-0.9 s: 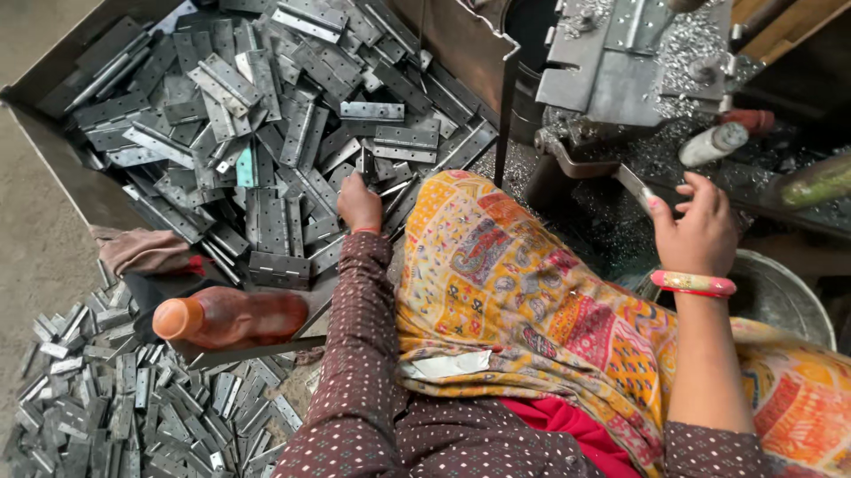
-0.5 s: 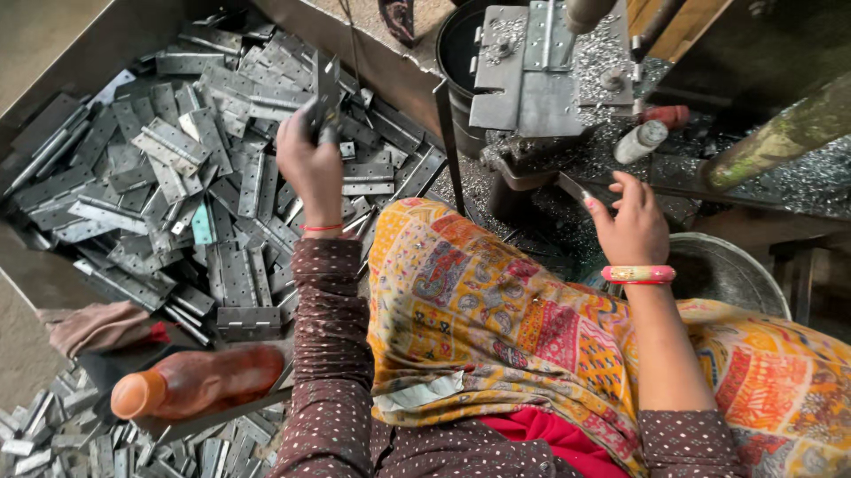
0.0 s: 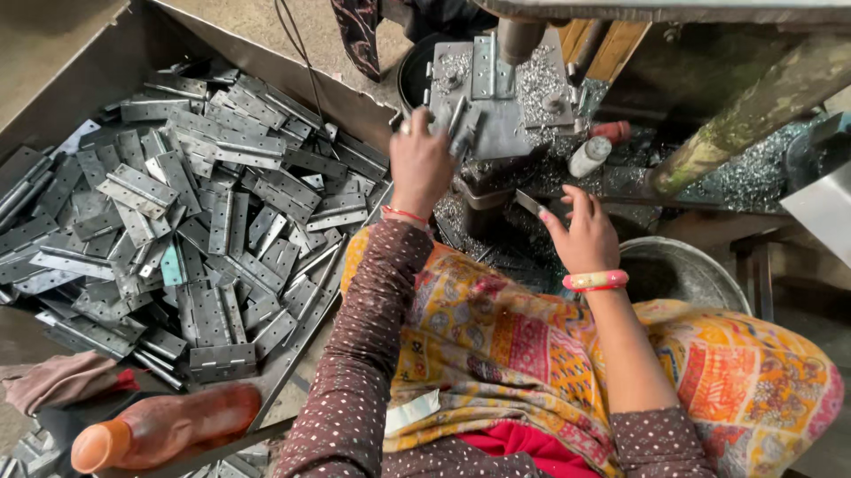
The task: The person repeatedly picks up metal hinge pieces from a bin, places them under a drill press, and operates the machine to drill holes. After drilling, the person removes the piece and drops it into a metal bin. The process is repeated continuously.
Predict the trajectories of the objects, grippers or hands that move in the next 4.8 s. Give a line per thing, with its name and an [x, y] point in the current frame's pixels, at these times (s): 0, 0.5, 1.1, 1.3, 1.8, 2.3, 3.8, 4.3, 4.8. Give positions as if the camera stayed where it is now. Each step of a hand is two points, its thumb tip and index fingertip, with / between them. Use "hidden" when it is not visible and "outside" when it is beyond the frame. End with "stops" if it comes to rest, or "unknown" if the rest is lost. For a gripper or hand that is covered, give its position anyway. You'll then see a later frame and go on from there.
steel hinge: [463, 127] [495, 123] [496, 108] [498, 100] [498, 93] [497, 82] [475, 123] [489, 113] [496, 109]
metal drill press lever: [531, 204] [524, 204] [535, 222] [537, 199] [535, 213] [535, 220] [535, 213] [535, 213] [536, 223]
left hand: [452, 153]/[447, 115] [499, 152]/[489, 136] [492, 145]/[488, 130] [490, 137]/[491, 131] [495, 129]/[493, 117] [491, 124]/[493, 118] [474, 134]/[461, 104] [490, 150]/[487, 133] [486, 146]/[485, 130]
right hand: [544, 212]/[567, 186] [539, 216]/[567, 195] [528, 247]/[555, 228] [537, 228]/[564, 218] [534, 240]/[562, 223] [534, 243]/[561, 235] [566, 194]/[597, 175] [561, 195]/[589, 175] [524, 243]/[556, 233]

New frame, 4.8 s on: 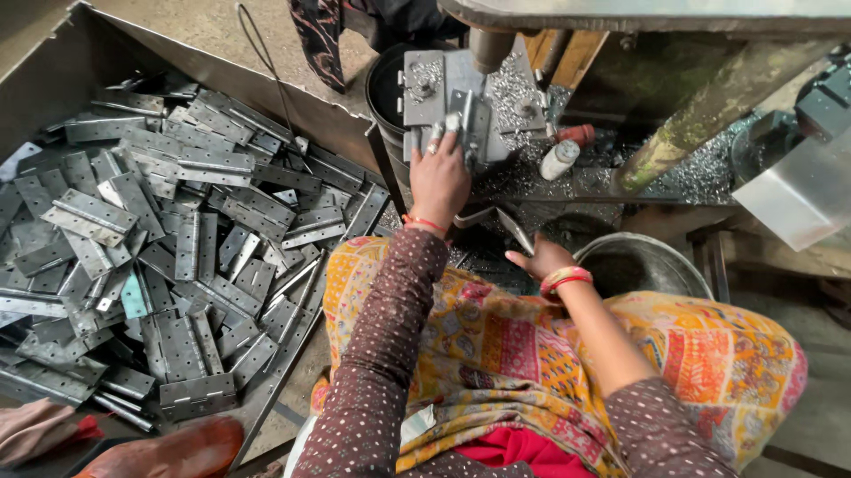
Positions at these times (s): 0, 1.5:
steel hinge: [468, 123] [464, 90]
left hand: [461, 159]/[459, 144] [470, 130]/[469, 129]

